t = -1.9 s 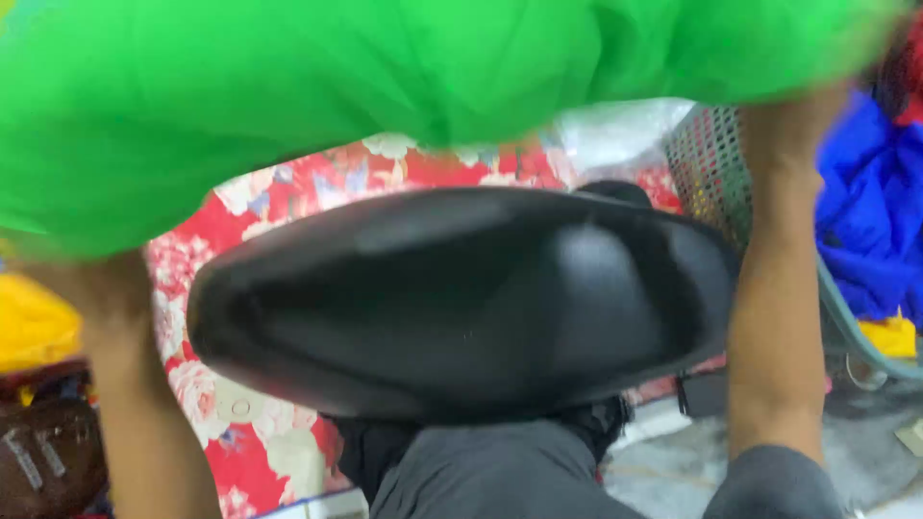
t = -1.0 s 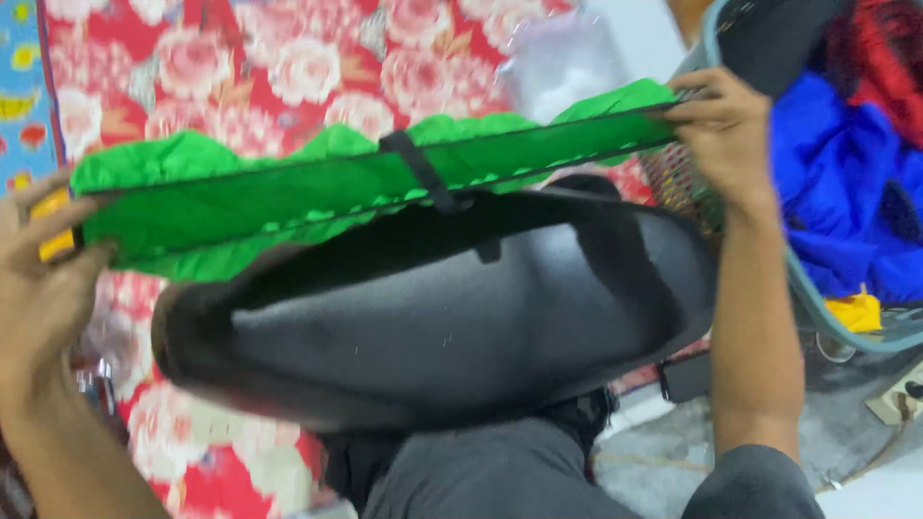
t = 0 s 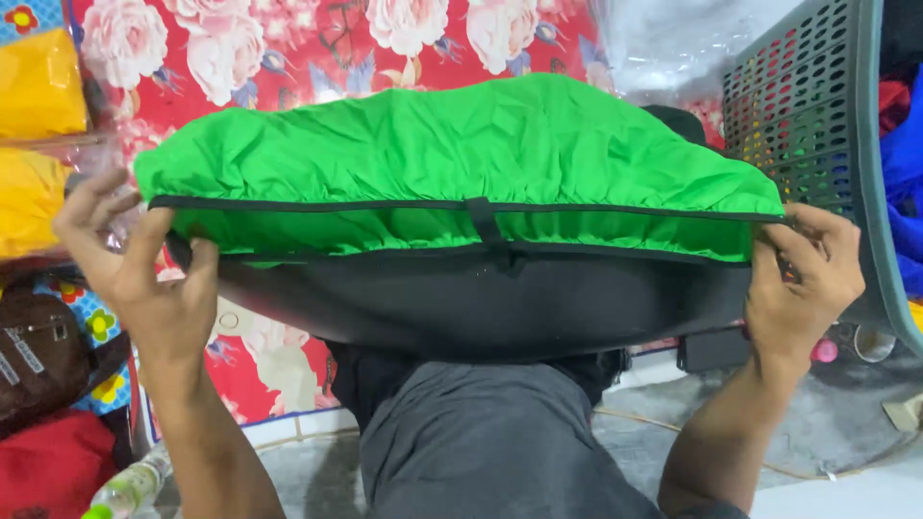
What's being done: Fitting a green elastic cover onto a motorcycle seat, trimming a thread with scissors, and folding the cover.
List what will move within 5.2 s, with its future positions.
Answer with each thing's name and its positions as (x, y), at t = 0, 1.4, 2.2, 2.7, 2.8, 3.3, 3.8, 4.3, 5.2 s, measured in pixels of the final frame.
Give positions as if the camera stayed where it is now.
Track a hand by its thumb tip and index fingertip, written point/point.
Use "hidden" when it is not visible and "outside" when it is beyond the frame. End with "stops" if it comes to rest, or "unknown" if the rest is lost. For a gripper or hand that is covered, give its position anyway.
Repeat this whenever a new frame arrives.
green elastic seat cover: (454, 161) (522, 185) (521, 170) (521, 164) (518, 156) (511, 157) (518, 149) (515, 145) (543, 155)
left hand: (204, 243)/(181, 211) (358, 279)/(312, 297) (339, 241)/(364, 266) (293, 244)/(329, 248) (291, 236)/(329, 240) (305, 209)/(350, 196) (345, 227)/(375, 214) (449, 299)/(452, 314) (539, 196)/(561, 191)
right hand: (756, 238)/(763, 222) (716, 256)/(781, 251) (639, 216)/(617, 224) (535, 268)/(548, 254) (531, 257)/(536, 246) (506, 231)/(504, 227) (545, 198)/(531, 201) (542, 204)/(552, 175) (549, 230)/(542, 232)

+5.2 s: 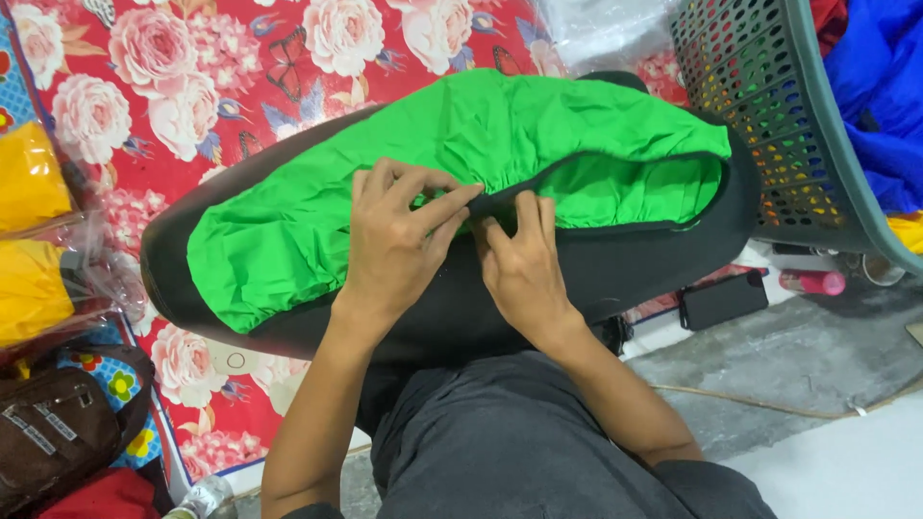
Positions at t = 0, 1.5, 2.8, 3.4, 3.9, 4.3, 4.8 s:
green elastic seat cover: (461, 151) (444, 161) (449, 173) (449, 178) (431, 170) (446, 159) (457, 174)
left hand: (465, 194)/(481, 187) (488, 217)/(494, 208) (396, 261)/(408, 244) (247, 306)/(218, 303) (237, 300)/(226, 311) (253, 313)/(234, 311) (253, 321)/(229, 311)
right hand: (490, 224)/(484, 228) (510, 218)/(506, 217) (504, 242)/(512, 227) (491, 233)/(494, 223) (475, 223)/(483, 215) (484, 223)/(484, 221) (491, 240)/(478, 224)

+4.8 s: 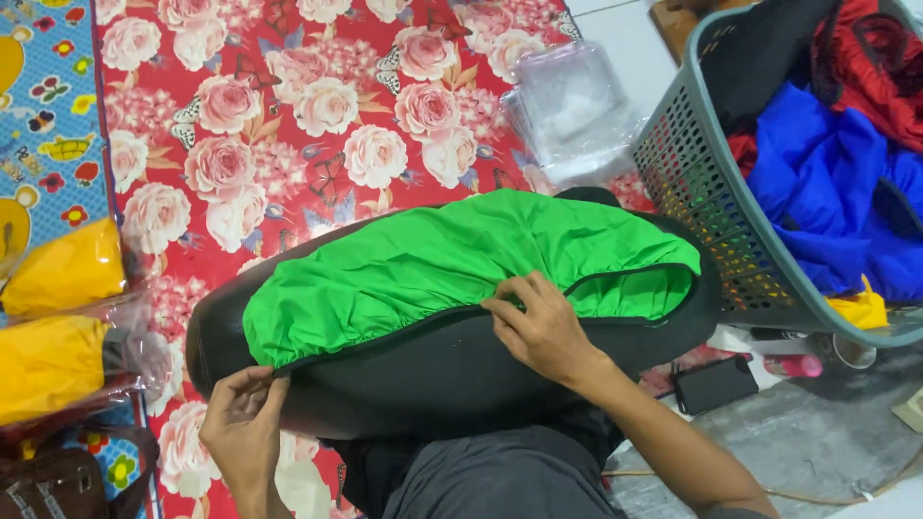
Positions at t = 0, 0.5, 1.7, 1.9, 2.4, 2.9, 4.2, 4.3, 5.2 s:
green elastic seat cover: (469, 259) (462, 254) (471, 251) (461, 247) (464, 239) (467, 236) (471, 243) stops
left hand: (281, 384)/(262, 373) (278, 376)/(261, 365) (266, 369)/(254, 363) (274, 376)/(260, 368) (474, 321)/(485, 303) (486, 294)/(498, 293) (488, 302)/(493, 303) (484, 302)/(493, 302) (489, 303)/(508, 299)
right hand: (497, 315)/(485, 301) (497, 311)/(489, 297) (501, 307)/(496, 297) (495, 309)/(491, 298) (499, 296)/(488, 288) (618, 282)/(628, 255) (554, 312)/(547, 287) (555, 312)/(551, 307) (585, 323)/(586, 325)

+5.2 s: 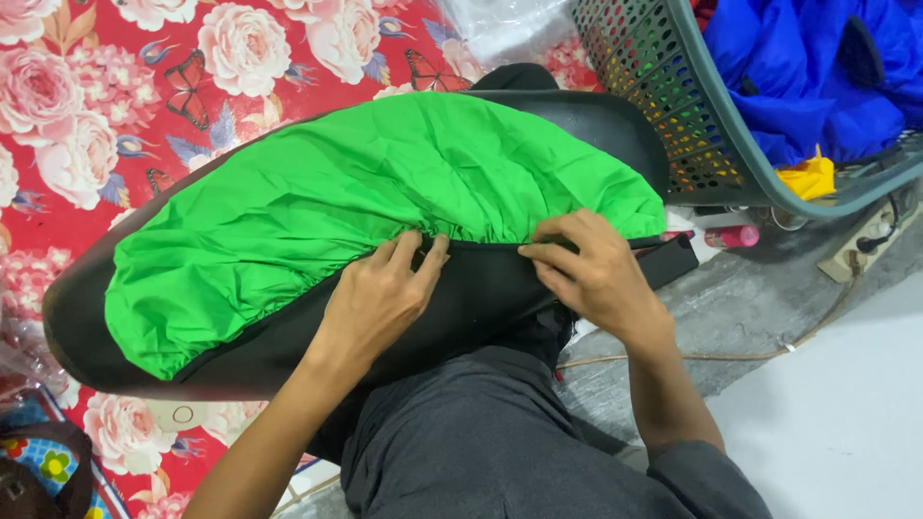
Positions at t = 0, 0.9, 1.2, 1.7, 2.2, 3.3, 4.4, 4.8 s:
green elastic seat cover: (375, 187) (364, 195) (367, 191) (381, 192) (332, 204) (243, 220) (265, 231) (262, 221)
left hand: (420, 250)/(442, 241) (422, 248)/(434, 246) (428, 262)/(437, 240) (435, 258)/(409, 245) (410, 251)/(397, 246) (379, 258)/(378, 267) (207, 373)/(208, 370) (225, 368)/(213, 369)
right hand: (530, 253)/(532, 255) (631, 257)/(634, 245) (631, 250)/(648, 237) (699, 222)/(727, 204) (591, 164)/(560, 124) (108, 404)/(108, 408) (182, 370)/(170, 386) (139, 362)/(142, 350)

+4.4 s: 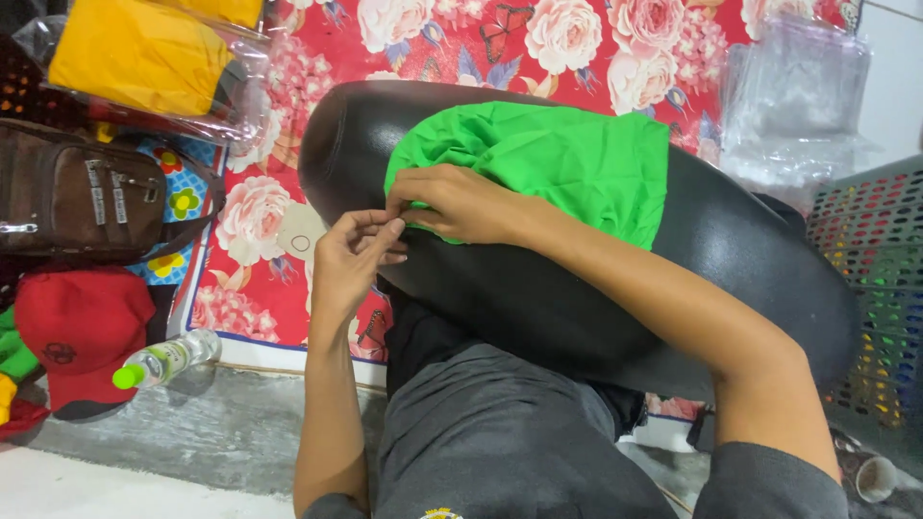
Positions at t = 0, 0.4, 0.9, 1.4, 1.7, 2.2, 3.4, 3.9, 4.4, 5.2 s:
green elastic seat cover: (548, 166) (560, 158) (527, 193) (522, 177) (547, 176) (554, 176) (575, 184) (585, 183) (590, 185) (592, 223)
left hand: (401, 223)/(388, 218) (411, 230)/(393, 221) (409, 232)/(399, 222) (412, 234)/(398, 228) (407, 228)/(393, 226) (402, 225)/(391, 227) (435, 262)/(426, 230) (444, 248)/(445, 236) (415, 213)/(420, 208) (407, 195)/(418, 160)
right hand: (408, 210)/(392, 213) (416, 183)/(416, 175) (467, 152)/(486, 143) (575, 189)/(607, 130) (631, 278)/(653, 264) (657, 261)/(659, 266) (693, 267)/(695, 261) (669, 265)/(701, 243) (681, 265)/(693, 254) (750, 290)/(768, 257)

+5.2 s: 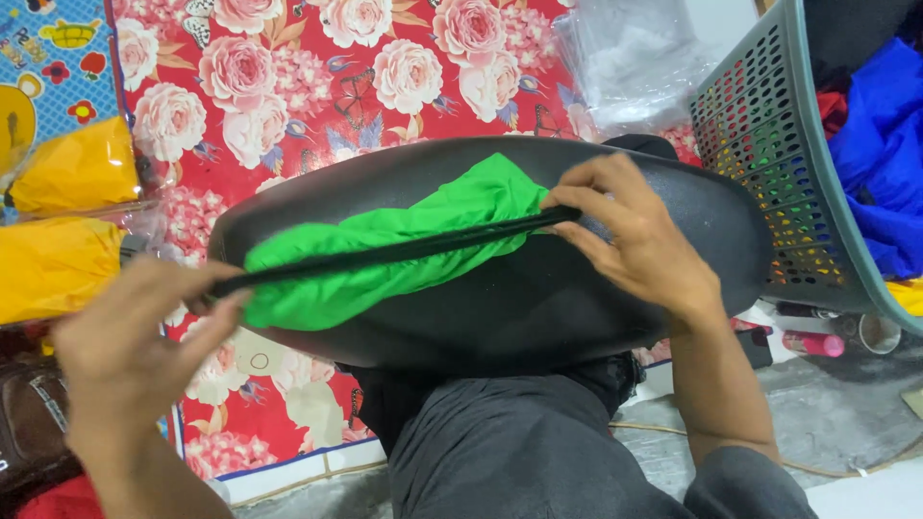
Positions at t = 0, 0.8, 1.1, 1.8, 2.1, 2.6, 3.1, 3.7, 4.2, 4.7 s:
green elastic seat cover: (397, 245) (469, 278) (462, 258) (475, 245) (490, 247) (484, 236) (481, 225) (479, 208) (488, 221) (478, 227)
left hand: (238, 296)/(225, 267) (360, 169)/(352, 179) (369, 128)/(359, 133) (535, 374)/(549, 379) (525, 387)/(538, 388) (545, 367)/(546, 366) (546, 369)/(540, 370) (552, 273)/(532, 265) (490, 285)/(473, 302) (501, 298)/(489, 297)
right hand: (557, 233)/(549, 202) (568, 242)/(561, 233) (571, 248)/(562, 239) (571, 195)/(565, 166) (577, 191)/(565, 168) (585, 182)/(556, 150) (524, 321)/(488, 303) (533, 305)/(545, 293) (538, 285)/(557, 276) (538, 285)/(553, 271)

